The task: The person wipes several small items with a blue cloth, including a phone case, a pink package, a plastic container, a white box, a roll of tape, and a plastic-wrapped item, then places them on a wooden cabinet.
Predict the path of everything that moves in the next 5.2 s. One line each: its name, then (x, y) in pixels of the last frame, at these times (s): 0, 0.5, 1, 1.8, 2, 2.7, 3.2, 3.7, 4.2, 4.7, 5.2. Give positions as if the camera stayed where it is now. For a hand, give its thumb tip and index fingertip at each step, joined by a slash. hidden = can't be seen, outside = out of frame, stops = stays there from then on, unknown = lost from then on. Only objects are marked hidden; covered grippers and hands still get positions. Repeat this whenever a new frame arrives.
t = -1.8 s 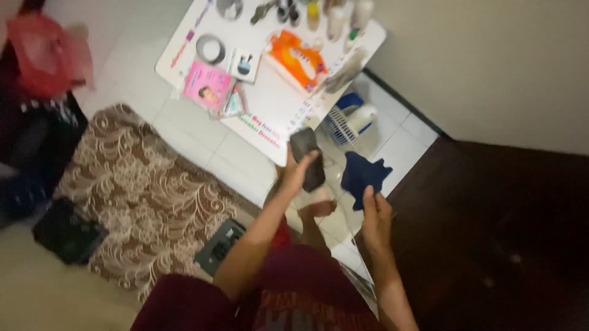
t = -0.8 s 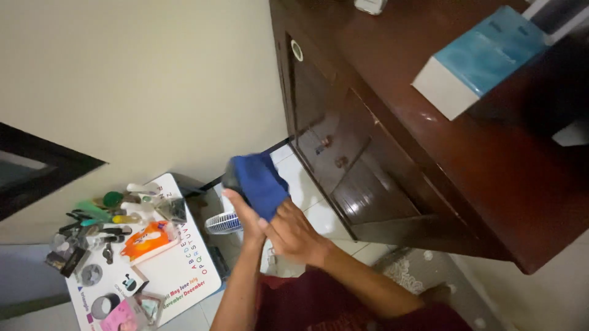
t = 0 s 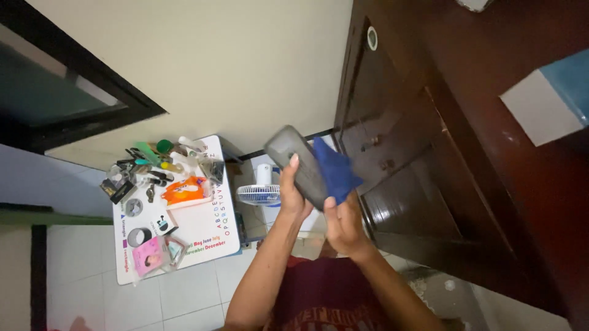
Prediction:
blue cloth: (336, 172) (330, 155) (330, 175) (350, 204) (378, 203) (386, 210) (379, 205) (334, 189) (204, 215) (197, 214) (204, 207)
dark gray hard case: (300, 166) (311, 171) (289, 162) (325, 118) (390, 61) (503, 31) (491, 35) hidden hidden hidden hidden
left hand: (295, 157)/(301, 147) (327, 157)/(306, 136) (264, 155)/(281, 132) (307, 108)/(311, 90) (358, 48)/(380, 43) outside/(440, 3) (496, 38)/(427, 8) (273, 142)/(272, 135) (163, 267)/(171, 272) (153, 254)/(169, 271) (153, 258)/(151, 273)
right hand: (331, 197)/(324, 180) (316, 185)/(303, 179) (331, 198)/(322, 186) (370, 201)/(361, 221) (395, 228)/(397, 206) (396, 229)/(405, 209) (389, 226)/(397, 203) (333, 181)/(335, 177) (200, 209)/(211, 214) (192, 208)/(203, 212) (202, 205)/(210, 209)

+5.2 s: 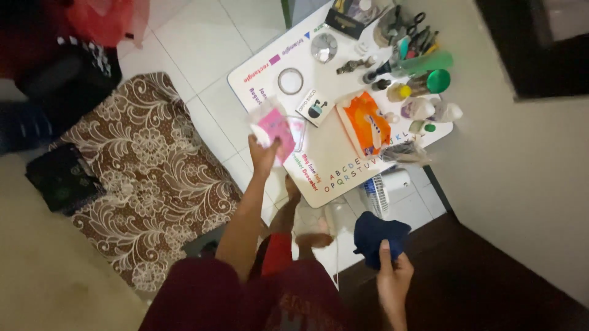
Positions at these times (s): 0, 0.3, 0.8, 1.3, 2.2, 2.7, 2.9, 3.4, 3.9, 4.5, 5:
blue cloth: (379, 237) (355, 230) outside outside outside outside outside outside outside outside outside
pink and white cotton package: (273, 131) (353, 208) outside outside outside outside outside outside outside outside outside
left hand: (279, 137)/(259, 134) (349, 224)/(335, 191) outside/(419, 327) outside outside outside outside outside outside outside outside
right hand: (385, 243)/(377, 242) (323, 290)/(329, 253) outside outside outside outside outside outside outside outside outside

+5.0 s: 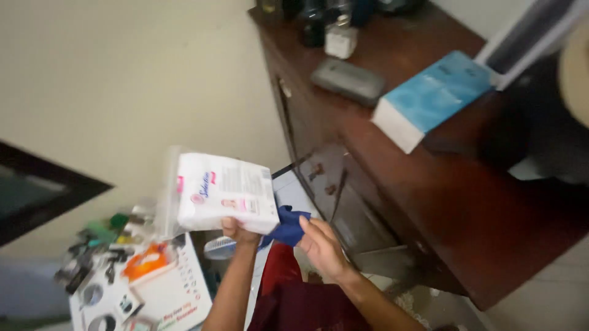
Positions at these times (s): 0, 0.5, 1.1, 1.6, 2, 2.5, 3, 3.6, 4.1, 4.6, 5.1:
blue cloth: (289, 226) (365, 200) (390, 166) (389, 148) (389, 168) (384, 175) (272, 197) (175, 271) (135, 306) (152, 307) (143, 293)
pink and white cotton package: (224, 193) (403, 6) (465, 23) (476, 27) (490, 20) stops
clear plastic container: (138, 325) (138, 325) (138, 325) (138, 325) (138, 325) (138, 325) (138, 325) (138, 325) (131, 330) (144, 329) (117, 327)
left hand: (225, 220)/(228, 201) outside (488, 21)/outside (478, 39)/outside (487, 28)/outside outside (216, 223)/(228, 228) outside outside (153, 324)/outside (111, 330)/outside
right hand: (302, 218)/(286, 227) (398, 215)/(385, 240) (394, 198)/(420, 190) (416, 169)/(403, 151) (419, 193)/(406, 214) (388, 206)/(413, 198) (289, 186)/(280, 180) (173, 269)/(175, 269) (133, 296)/(140, 300) (151, 295)/(157, 298) (139, 284)/(148, 285)

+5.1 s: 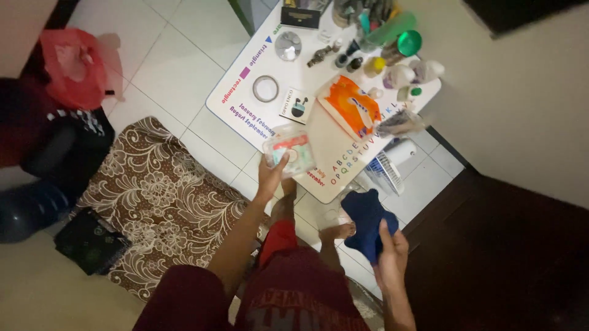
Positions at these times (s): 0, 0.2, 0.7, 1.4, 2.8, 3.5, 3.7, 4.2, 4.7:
blue cloth: (368, 222) (396, 216) outside outside outside outside outside outside outside
clear plastic container: (290, 154) (346, 183) outside outside outside outside outside outside outside
left hand: (288, 155)/(279, 149) (335, 185)/(324, 176) outside/(510, 316) outside outside outside outside outside outside
right hand: (383, 222)/(375, 215) (391, 235)/(386, 239) outside outside outside outside outside outside outside

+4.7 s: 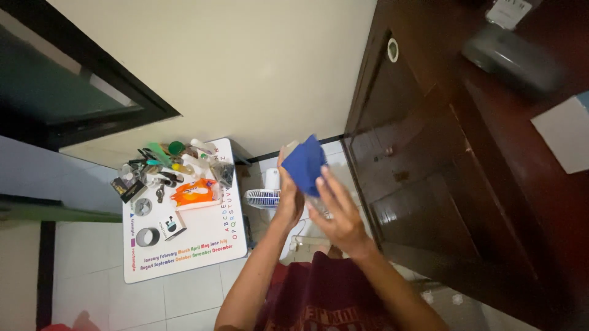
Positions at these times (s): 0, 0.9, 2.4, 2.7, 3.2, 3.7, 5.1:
blue cloth: (306, 165) (287, 176) (365, 180) (381, 183) (372, 234) (471, 196) (470, 252)
clear plastic container: (304, 175) (282, 204) (320, 175) (332, 168) (361, 165) (498, 93) (588, 41)
left hand: (288, 181)/(283, 146) (254, 197)/(290, 190) (316, 179)/(303, 167) (318, 164)/(317, 165) (340, 157)/(344, 151) (489, 175)/(476, 64) (568, 85)/(566, 0)
right hand: (311, 201)/(306, 196) (289, 207)/(291, 159) (336, 185)/(347, 188) (366, 181)/(370, 184) (364, 195)/(377, 179) (506, 125)/(504, 122) (484, 208)/(483, 201)

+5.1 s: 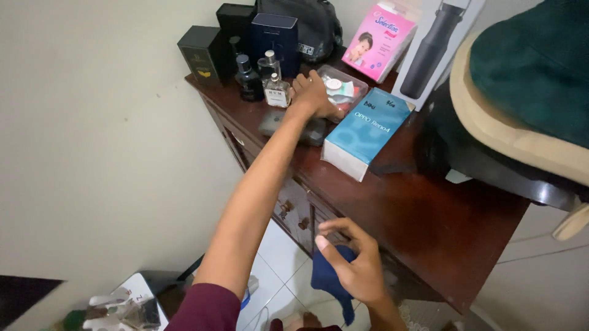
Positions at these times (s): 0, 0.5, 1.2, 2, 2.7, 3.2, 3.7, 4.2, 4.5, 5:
blue cloth: (329, 278) (299, 257) outside outside outside (168, 313) (204, 268) (215, 277) (214, 289) (197, 298)
clear plastic container: (338, 92) (313, 94) hidden hidden hidden hidden hidden hidden hidden hidden
small white earbuds box: outside outside outside outside outside (137, 312) (236, 252) (178, 293) (183, 300) (220, 319)
left hand: (345, 119)/(313, 75) (317, 135)/(300, 105) outside outside outside (104, 323)/(142, 299) (211, 278)/(235, 269) (160, 327)/(167, 268) outside/(180, 264) (242, 326)/(221, 283)
right hand: (320, 237)/(319, 232) (294, 232)/(293, 230) outside outside outside outside/(176, 327) (207, 326)/(198, 289) outside/(212, 290) outside/(203, 303) outside/(198, 323)

